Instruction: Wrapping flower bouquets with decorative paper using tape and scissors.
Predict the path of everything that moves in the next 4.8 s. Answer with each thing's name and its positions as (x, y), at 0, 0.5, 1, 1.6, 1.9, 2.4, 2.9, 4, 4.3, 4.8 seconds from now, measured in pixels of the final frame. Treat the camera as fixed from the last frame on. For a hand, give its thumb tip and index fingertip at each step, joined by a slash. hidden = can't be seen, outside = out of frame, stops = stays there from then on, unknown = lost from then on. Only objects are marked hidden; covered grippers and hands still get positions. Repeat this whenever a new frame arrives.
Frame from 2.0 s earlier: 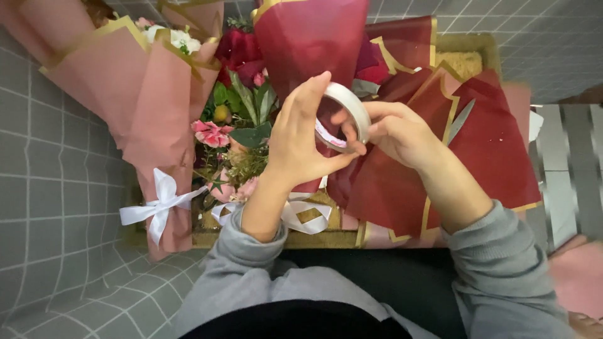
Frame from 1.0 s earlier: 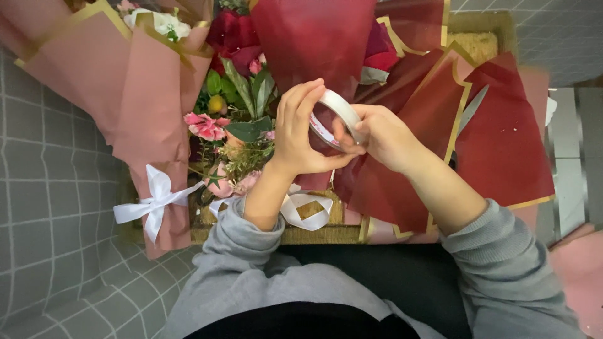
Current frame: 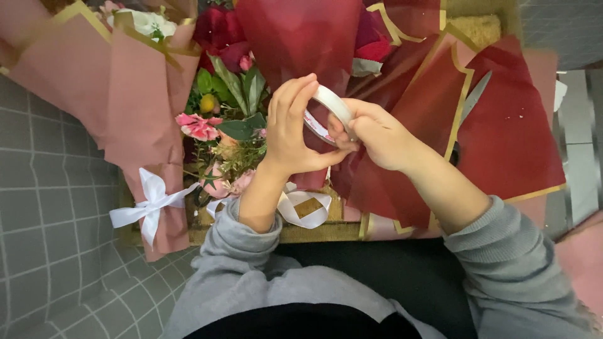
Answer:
roll of clear tape: (328, 116) (329, 118) (334, 122) (335, 123) (333, 124) (326, 121) (328, 123) (378, 164) (371, 177) (400, 204)
left hand: (354, 143)/(316, 82) (354, 145)/(319, 85) (355, 149)/(325, 91) (358, 151)/(326, 94) (356, 156)/(321, 85) (350, 154)/(315, 79) (352, 156)/(317, 79) (395, 202)/(377, 115) (389, 177)/(388, 136) (420, 201)/(436, 152)
right hand: (349, 130)/(337, 132) (350, 134)/(335, 136) (357, 144)/(336, 145) (361, 147)/(334, 146) (364, 129)/(343, 99) (359, 116)/(356, 119) (359, 119)/(359, 118) (392, 140)/(393, 135) (415, 120)/(421, 119) (448, 144)/(436, 150)

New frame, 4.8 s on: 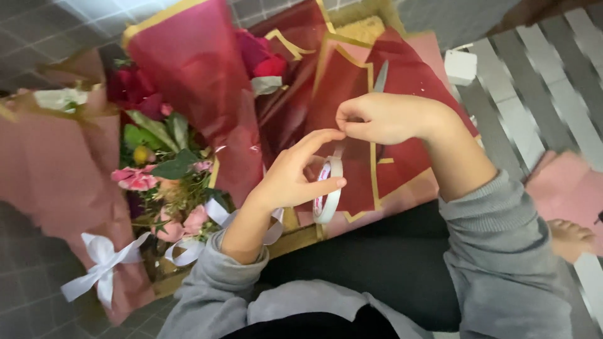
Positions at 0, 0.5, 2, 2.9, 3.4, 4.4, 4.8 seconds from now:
roll of clear tape: (328, 190) (324, 187) (319, 172) (274, 159) (280, 165) (282, 164) (377, 172)
black-handled scissors: (379, 91) (379, 91) (415, 63) (347, 138) (344, 142) (394, 88) (412, 94)
left hand: (343, 181)/(343, 135) (337, 183)/(335, 134) (326, 170)/(313, 122) (264, 154)/(246, 102) (274, 158)/(262, 107) (286, 161)/(263, 101) (407, 177)/(386, 111)
right hand: (353, 126)/(349, 134) (381, 124)/(377, 116) (435, 88)/(432, 66) (397, 155)/(373, 149) (389, 166)/(375, 151) (414, 116)/(410, 106) (400, 112)/(413, 105)

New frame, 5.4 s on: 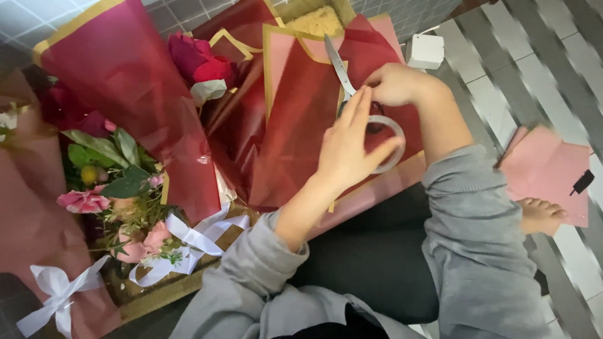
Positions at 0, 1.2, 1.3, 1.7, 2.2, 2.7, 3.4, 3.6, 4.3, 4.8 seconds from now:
small red gold-edged wrapping sheet: (300, 127) (300, 127) (300, 127) (299, 129) (305, 130) (305, 114) (252, 90) (234, 90) (229, 92) (225, 95)
left hand: (400, 145)/(368, 87) (276, 140)/(266, 108) (279, 140)/(263, 112) (268, 174)/(266, 148) (312, 194)/(314, 174) (307, 153)/(289, 121) (270, 127)/(248, 102) (256, 123)/(237, 101) (231, 121)/(234, 103) (236, 121)/(224, 101)
right hand: (365, 96)/(361, 97) (286, 98)/(289, 99) (297, 81)/(300, 81) (345, 49)/(360, 18) (315, 78)/(357, 26) (315, 64)/outside (278, 123)/(293, 35) (285, 135)/(286, 52) (280, 129)/(275, 62) (286, 128)/(284, 56)

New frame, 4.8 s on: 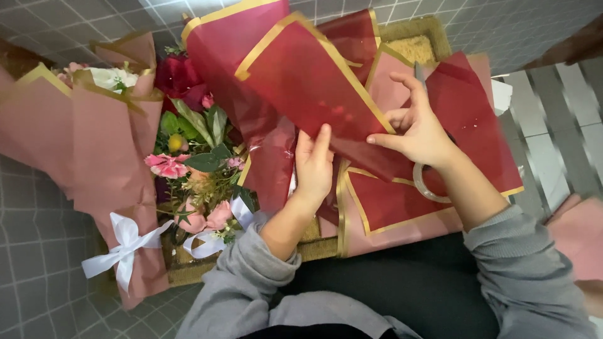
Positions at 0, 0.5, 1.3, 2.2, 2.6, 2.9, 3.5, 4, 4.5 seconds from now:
small red gold-edged wrapping sheet: (322, 99) (318, 92) (318, 95) (316, 94) (319, 108) (328, 91) (331, 88) (381, 104) (413, 111)
left hand: (329, 125)/(320, 104) (350, 136)/(334, 112) (350, 137)/(334, 120) (347, 138)/(335, 115) (310, 131)/(339, 114) (323, 141)/(323, 106) (355, 140)/(327, 111) (367, 149)/(339, 107) (376, 159)/(369, 116)
right hand: (370, 142)/(390, 75) (371, 137)/(393, 72) (393, 114)/(397, 102) (374, 145)/(390, 90) (384, 141)/(400, 85) (392, 133)/(412, 77) (377, 143)/(397, 79) (399, 112)/(451, 58) (469, 77)/(539, 49)

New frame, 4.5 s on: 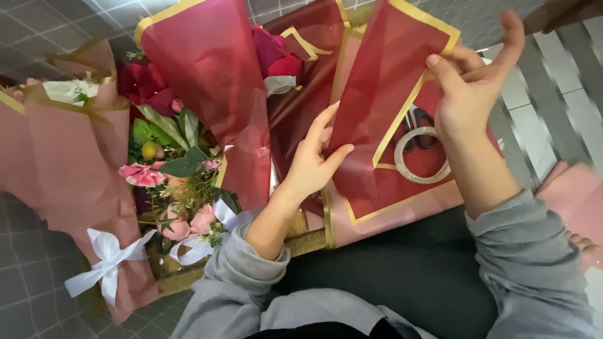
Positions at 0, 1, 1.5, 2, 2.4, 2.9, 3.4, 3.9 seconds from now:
small red gold-edged wrapping sheet: (382, 94) (346, 79) (335, 82) (341, 86) (342, 87) (346, 87) (334, 87) (329, 88)
left hand: (350, 147)/(339, 104) (336, 134)/(324, 107) (330, 129)/(315, 103) (332, 131)/(318, 102) (333, 132)/(319, 102) (336, 135)/(323, 104) (339, 138)/(335, 113) (338, 136)/(333, 115)
right hand: (435, 54)/(500, 18) (443, 54)/(448, 46) (372, 114)/(369, 114) (365, 120)/(359, 128) (361, 118)/(357, 127) (361, 120)/(357, 121) (358, 121)/(376, 82) (370, 110)/(364, 96)

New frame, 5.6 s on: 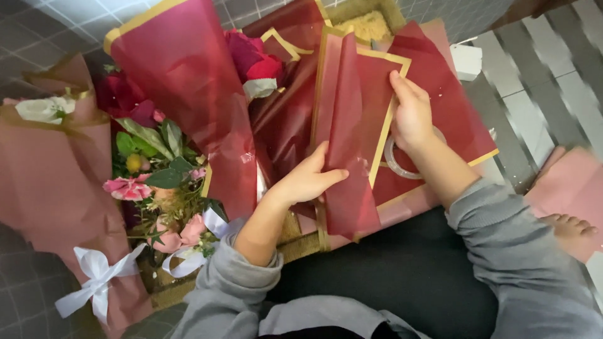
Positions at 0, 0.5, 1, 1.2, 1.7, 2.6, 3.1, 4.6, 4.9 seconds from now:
small red gold-edged wrapping sheet: (358, 134) (352, 148) (347, 153) (343, 153) (336, 153) (325, 156) stops
left hand: (347, 173)/(342, 148) (342, 152)/(318, 116) (328, 150)/(323, 120) (326, 149)/(325, 123) (316, 152)/(314, 128) (316, 165)/(293, 134) (315, 165)/(307, 135) (309, 162)/(304, 140) (309, 161)/(305, 141)
right hand: (392, 71)/(381, 79) (370, 84)/(367, 94) (378, 92)/(378, 87) (373, 95)/(372, 87) (367, 102)/(368, 89) (350, 98)/(341, 85) (349, 105)/(340, 88) (353, 117)/(335, 98) (354, 118)/(338, 99)

